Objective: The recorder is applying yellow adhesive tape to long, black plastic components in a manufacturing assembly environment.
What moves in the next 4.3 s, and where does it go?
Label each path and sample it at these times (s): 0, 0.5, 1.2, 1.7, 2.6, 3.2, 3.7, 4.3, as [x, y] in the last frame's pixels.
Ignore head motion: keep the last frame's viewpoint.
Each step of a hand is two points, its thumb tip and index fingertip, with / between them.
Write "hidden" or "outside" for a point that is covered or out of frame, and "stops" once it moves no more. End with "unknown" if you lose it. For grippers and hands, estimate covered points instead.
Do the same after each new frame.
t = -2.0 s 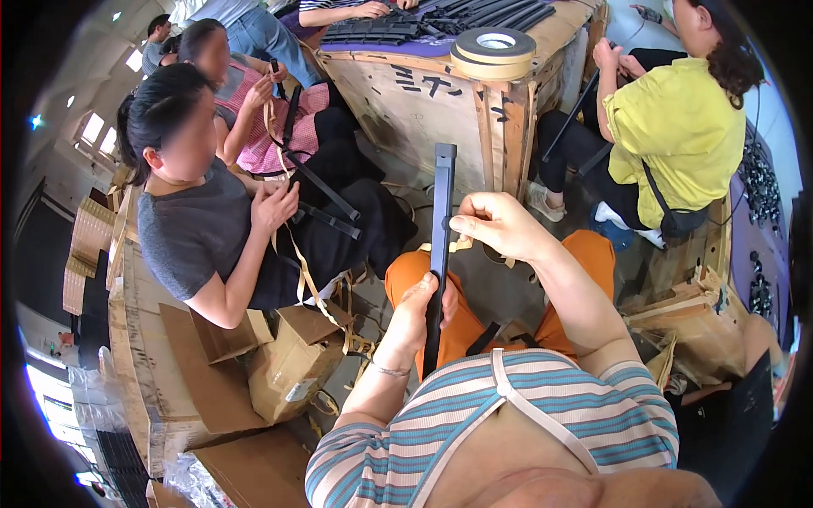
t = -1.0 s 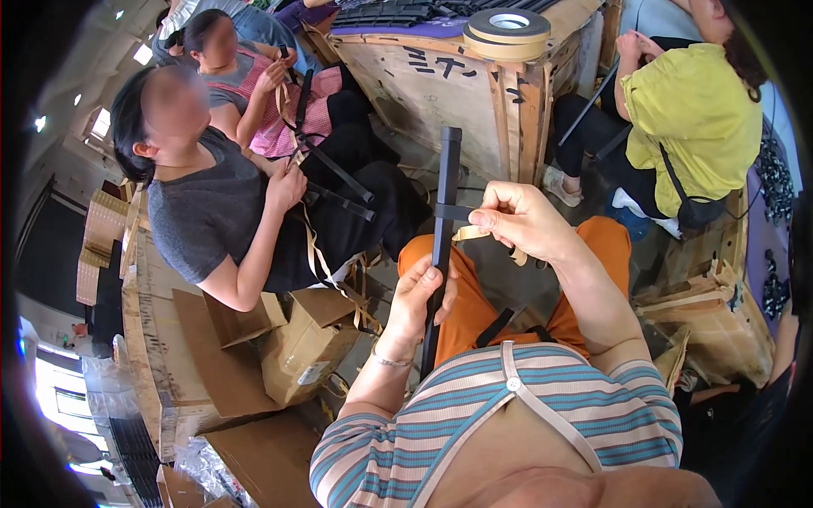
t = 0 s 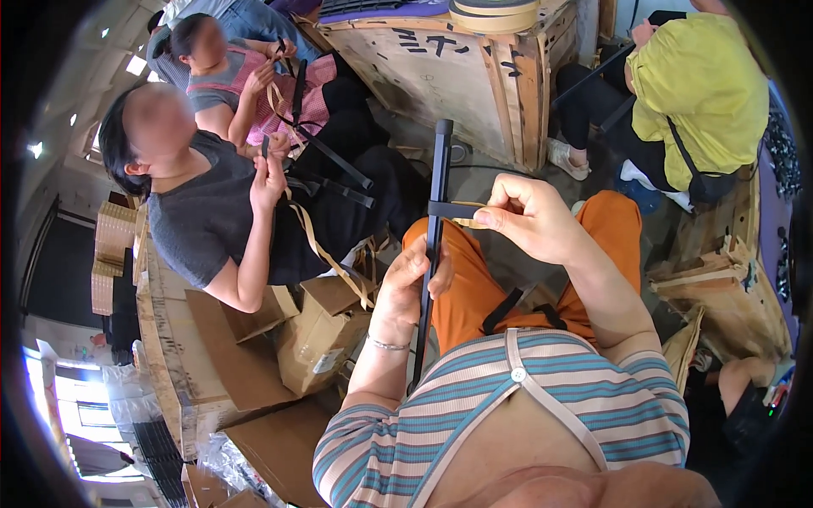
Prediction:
long black plastic bar: [432, 251] [428, 247] [435, 244] [441, 244] [437, 240] [451, 233] [417, 199] [448, 184]
black tape strip with yellow backing: [469, 213] [474, 210] [471, 200] [464, 205] [463, 219] [475, 212] [487, 205] [478, 232]
left hand: [419, 257]/[443, 255] [415, 248]/[439, 249] [416, 243]/[451, 259] [424, 242]/[456, 258] [419, 238]/[441, 264] [430, 232]/[448, 263] [430, 224]/[445, 228] [470, 233]/[460, 217]
right hand: [479, 216]/[503, 220] [486, 218]/[516, 221] [477, 210]/[489, 201] [464, 210]/[467, 211] [463, 207]/[450, 213] [462, 193]/[448, 189] [494, 202]/[467, 196] [498, 234]/[476, 235]

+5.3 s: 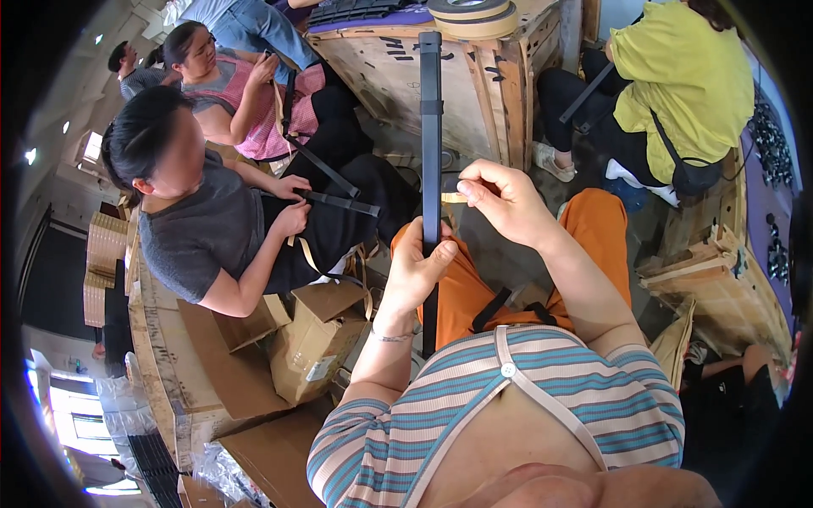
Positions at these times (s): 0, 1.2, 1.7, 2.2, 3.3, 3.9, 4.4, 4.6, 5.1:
black tape strip with yellow backing: [457, 197] [459, 207] [467, 187] [453, 196] [472, 191] [473, 205] [477, 211] [480, 207] [476, 201]
left hand: [453, 242]/[446, 235] [465, 249]/[452, 238] [470, 244]/[456, 242] [455, 233]/[451, 236] [428, 244]/[451, 256] [424, 260]/[444, 261] [421, 252]/[455, 253] [425, 244]/[455, 235] [418, 241]/[432, 230]
right hand: [462, 186]/[466, 193] [452, 190]/[460, 194] [451, 190]/[460, 197] [457, 182]/[464, 186] [487, 197]/[499, 204] [491, 209]/[495, 211] [495, 209]/[496, 228] [496, 202]/[498, 217] [497, 204]/[506, 212]

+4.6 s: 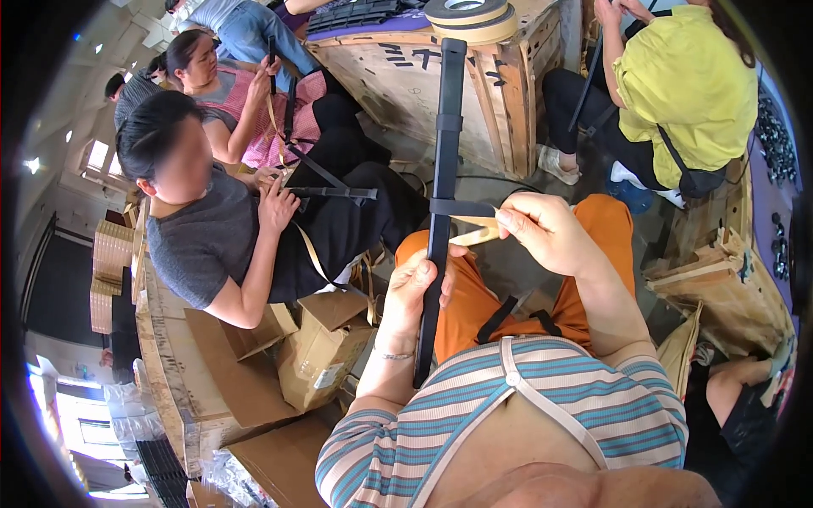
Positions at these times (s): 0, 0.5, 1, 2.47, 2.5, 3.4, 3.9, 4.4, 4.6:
long black plastic bar: [442, 208] [433, 203] [434, 202] [359, 154] [365, 152] [405, 160] [410, 165] [433, 175] [446, 173]
black tape strip with yellow backing: [483, 220] [479, 214] [490, 219] [406, 166] [409, 166] [440, 181] [449, 183] [458, 183] [466, 184]
left hand: [428, 259]/[459, 248] [420, 256]/[435, 244] [422, 256]/[426, 242] [352, 227]/[357, 208] [358, 225]/[364, 207] [399, 218]/[393, 203] [394, 220]/[400, 214] [398, 228]/[424, 230] [410, 225]/[435, 230]
right hand: [499, 215]/[501, 229] [500, 217]/[509, 224] [510, 199]/[506, 230] [416, 193]/[426, 161] [410, 192]/[423, 162] [440, 171]/[439, 183] [455, 180]/[462, 191] [465, 187]/[474, 196] [465, 183]/[457, 184]

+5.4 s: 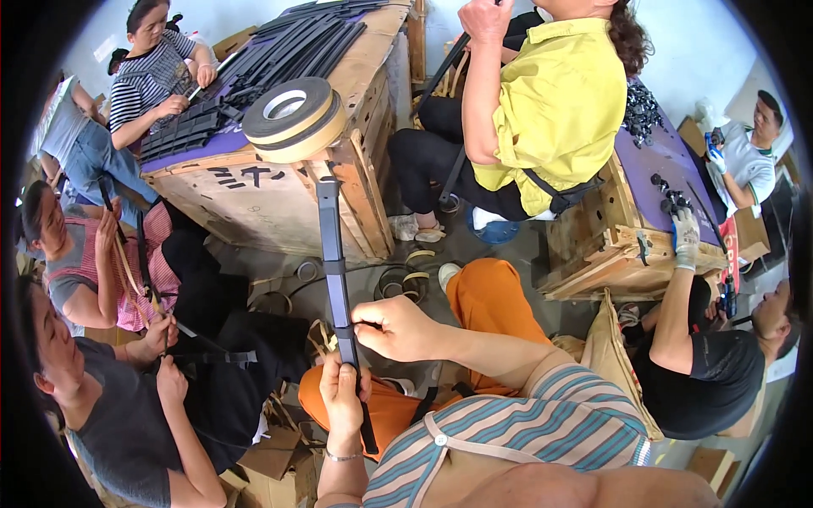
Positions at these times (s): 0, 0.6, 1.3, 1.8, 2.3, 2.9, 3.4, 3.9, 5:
long black plastic bar: [343, 328] [333, 323] [351, 321] [337, 301] [356, 326] [275, 308] [315, 310] [302, 327] [269, 382]
black tape strip with yellow backing: [358, 326] [345, 323] [329, 289] [358, 268] [368, 308] [364, 312] [358, 330] [361, 347] [357, 371]
left hand: [346, 362]/[355, 363] [344, 384]/[358, 385] [357, 376]/[369, 389] [340, 338]/[351, 345] [356, 360]/[371, 367] [323, 348]/[320, 346] [373, 343]/[358, 340] [360, 359]/[355, 361] [320, 378]/[315, 370]
right hand: [358, 330]/[354, 327] [341, 325]/[343, 328] [343, 347]/[331, 305] [356, 286]/[343, 261] [359, 327]/[337, 292] [372, 353]/[349, 322] [403, 345]/[342, 298] [426, 189]/[410, 195] [392, 355]/[392, 376]

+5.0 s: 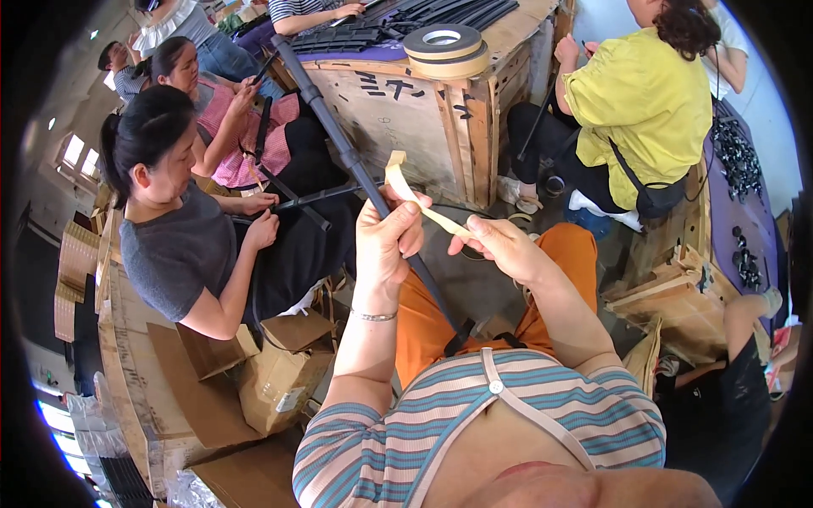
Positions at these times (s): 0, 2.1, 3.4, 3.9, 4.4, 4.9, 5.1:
long black plastic bar: [368, 188] [432, 190] [432, 181] [416, 174] [421, 174] [411, 183] [404, 180]
black tape strip with yellow backing: [438, 218] [456, 236] [442, 228] [440, 238] [438, 236] [439, 248] [439, 253]
left hand: [410, 202]/[409, 195] [424, 254]/[440, 263] [426, 253]/[425, 261] [403, 261]/[420, 270] [413, 262]/[420, 259] [392, 272]/[409, 275] [379, 279]/[407, 279]
right hand: [470, 221]/[460, 249] [443, 234]/[453, 240] [436, 228]/[443, 231] [456, 236]/[467, 242] [451, 236]/[463, 242] [455, 246]/[470, 250] [463, 253]/[482, 257]

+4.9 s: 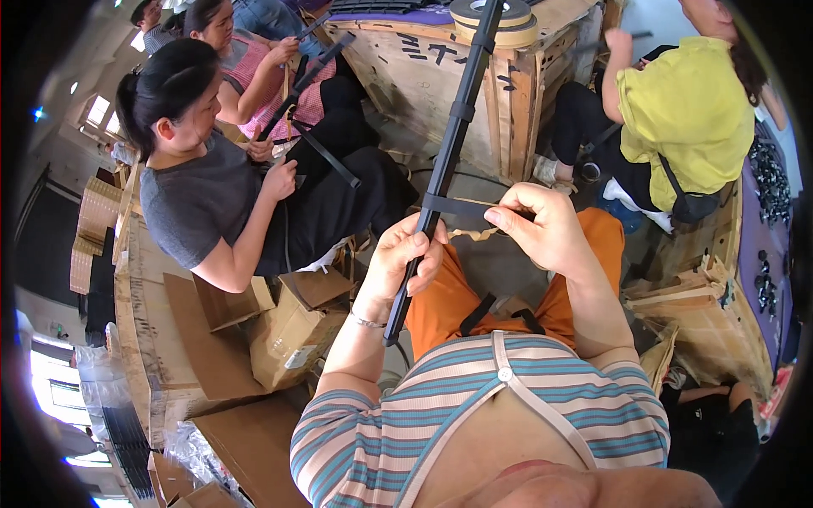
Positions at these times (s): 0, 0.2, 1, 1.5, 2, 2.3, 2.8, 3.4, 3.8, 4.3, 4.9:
long black plastic bar: [452, 142] [445, 138] [457, 137] [448, 125] [484, 125] [485, 123] [532, 116] [441, 121] [454, 119] [466, 124] hidden
black tape strip with yellow backing: [474, 213] [474, 218] [470, 205] [459, 197] [449, 186] [453, 171] [495, 159] [469, 217] [467, 231] [481, 198] [484, 209]
left hand: [423, 232]/[440, 238] [408, 237]/[437, 242] [414, 228]/[458, 240] [425, 217]/[457, 218] [431, 229]/[468, 263] [434, 207]/[470, 235] [432, 284]/[441, 286] [439, 211]/[448, 222] [460, 223]/[455, 230] [419, 206]/[458, 233] unknown
right hand: [491, 213]/[506, 220] [499, 220]/[517, 228] [483, 214]/[490, 209] [461, 197]/[454, 196] [474, 167]/[463, 183] [464, 182]/[447, 176] [507, 180]/[489, 176] [484, 224]/[481, 240] [477, 252]/[481, 250] [494, 195]/[492, 211] [482, 189]/[484, 203]

